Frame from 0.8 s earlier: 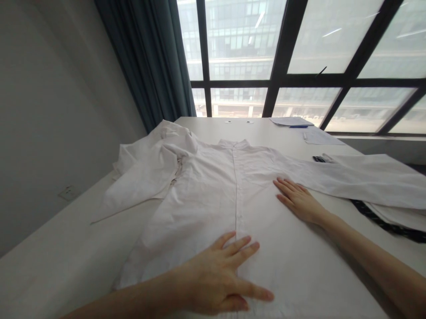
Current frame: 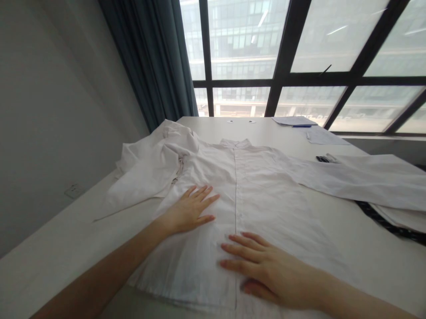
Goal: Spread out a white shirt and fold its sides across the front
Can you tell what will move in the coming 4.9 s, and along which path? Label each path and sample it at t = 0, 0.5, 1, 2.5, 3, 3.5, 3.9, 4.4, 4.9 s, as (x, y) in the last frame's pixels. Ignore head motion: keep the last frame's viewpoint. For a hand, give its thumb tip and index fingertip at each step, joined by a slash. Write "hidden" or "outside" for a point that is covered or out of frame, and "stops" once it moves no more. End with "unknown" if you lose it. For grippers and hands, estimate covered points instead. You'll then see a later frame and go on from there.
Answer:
left hand: (214, 216)/(218, 196) (214, 196)/(216, 181) (204, 171)/(205, 162) (212, 166)/(214, 158) (240, 178)/(236, 166) (242, 182)/(237, 168) (242, 182)/(237, 169) (241, 179)/(235, 166) (224, 162)/(221, 153)
right hand: (246, 294)/(220, 264) (244, 303)/(217, 272) (244, 303)/(218, 273) (251, 284)/(226, 264) (256, 178)/(250, 171) (263, 171)/(263, 162) (256, 174)/(253, 166) (259, 178)/(256, 169) (256, 172)/(252, 169)

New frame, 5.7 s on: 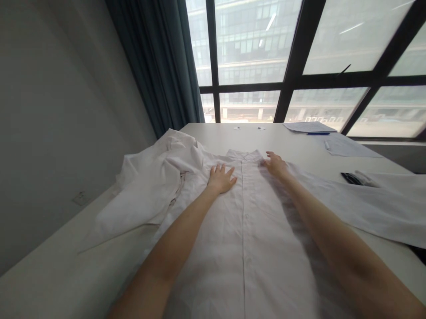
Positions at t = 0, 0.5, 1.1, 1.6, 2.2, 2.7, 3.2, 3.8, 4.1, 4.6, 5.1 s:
left hand: (237, 178)/(233, 168) (228, 161)/(230, 161) (228, 162)/(231, 160) (220, 161)/(227, 162) (233, 162)/(235, 161) (238, 158)/(238, 162) (229, 167)/(237, 159) (235, 163)/(239, 159) (235, 167)/(234, 161) (228, 163)/(226, 158) (231, 162)/(235, 156)
right hand: (262, 161)/(265, 156) (258, 161)/(261, 157) (262, 162)/(258, 155) (260, 157)/(261, 155) (261, 162)/(254, 155) (258, 157)/(252, 160) (259, 162)/(258, 156) (253, 163)/(250, 158) (259, 166)/(255, 159) (261, 162)/(263, 157) (260, 162)/(255, 156)

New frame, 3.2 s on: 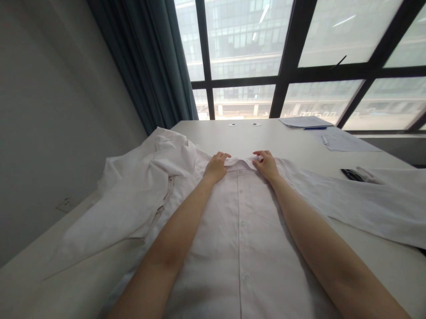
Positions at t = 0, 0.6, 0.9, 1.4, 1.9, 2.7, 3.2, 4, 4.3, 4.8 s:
left hand: (223, 167)/(231, 158) (229, 163)/(234, 158) (229, 167)/(229, 160) (222, 163)/(220, 157) (225, 162)/(230, 155) (243, 177)/(246, 168) (243, 177)/(246, 171) (222, 168)/(227, 162) (217, 168)/(223, 160) (245, 177)/(244, 167)
right hand: (255, 160)/(254, 154) (249, 162)/(246, 157) (255, 165)/(251, 158) (257, 160)/(260, 155) (256, 160)/(250, 154) (251, 166)/(249, 157) (249, 169)/(239, 162) (252, 169)/(245, 161) (260, 165)/(257, 158) (257, 165)/(255, 159)

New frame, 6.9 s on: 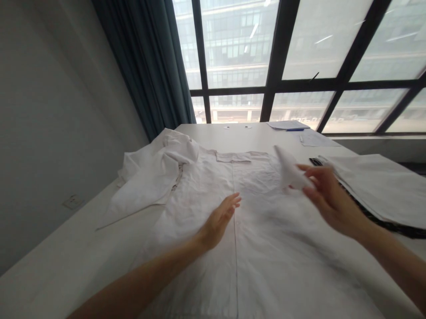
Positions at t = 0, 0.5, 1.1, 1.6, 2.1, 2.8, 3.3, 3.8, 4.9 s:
left hand: (235, 206)/(240, 195) (219, 204)/(222, 180) (201, 221)/(212, 227) (205, 239)/(209, 240) (208, 250)/(218, 250) (204, 235)/(214, 219) (205, 241)/(219, 231) (216, 296)/(233, 263) (219, 291)/(236, 256)
right hand: (309, 184)/(301, 163) (287, 204)/(281, 192) (291, 206)/(283, 193) (264, 247)/(249, 240) (263, 269)/(245, 261) (264, 277)/(243, 259) (263, 275)/(243, 258) (264, 276)/(243, 258) (243, 227)/(231, 213)

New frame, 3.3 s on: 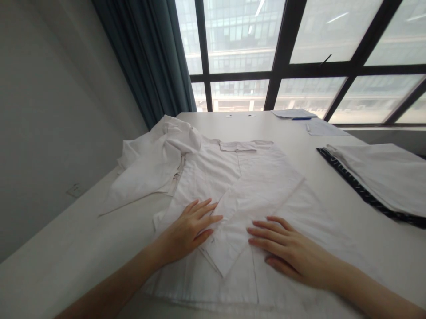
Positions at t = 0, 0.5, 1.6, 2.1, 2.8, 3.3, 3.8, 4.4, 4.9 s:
left hand: (209, 228)/(223, 219) (221, 280)/(237, 250) (224, 276)/(240, 242) (223, 277)/(241, 243) unknown
right hand: (268, 261)/(248, 245) (269, 262)/(248, 245) (248, 215)/(235, 202) (261, 173)/(258, 164) (267, 156)/(268, 150) (269, 151)/(269, 146) (246, 203)/(233, 196) (261, 169)/(257, 161) (266, 157)/(266, 151)

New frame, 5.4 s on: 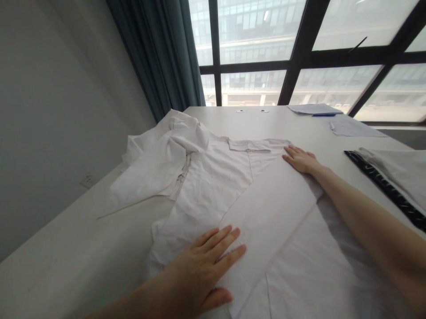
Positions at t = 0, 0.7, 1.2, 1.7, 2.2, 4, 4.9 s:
white button-up shirt: (255, 198) (255, 202) (254, 204) (253, 208) (256, 213) (252, 205) (255, 208)
left hand: (226, 297)/(247, 253) outside/(257, 290) (229, 291)/(250, 258) (130, 179)/(125, 177) (244, 205)/(244, 186) (191, 162)/(202, 156) (205, 167)/(214, 160)
right hand: (283, 154)/(284, 148) (281, 160)/(277, 151) (295, 190)/(290, 180) (295, 191)/(288, 182) (296, 194)/(287, 184) unknown

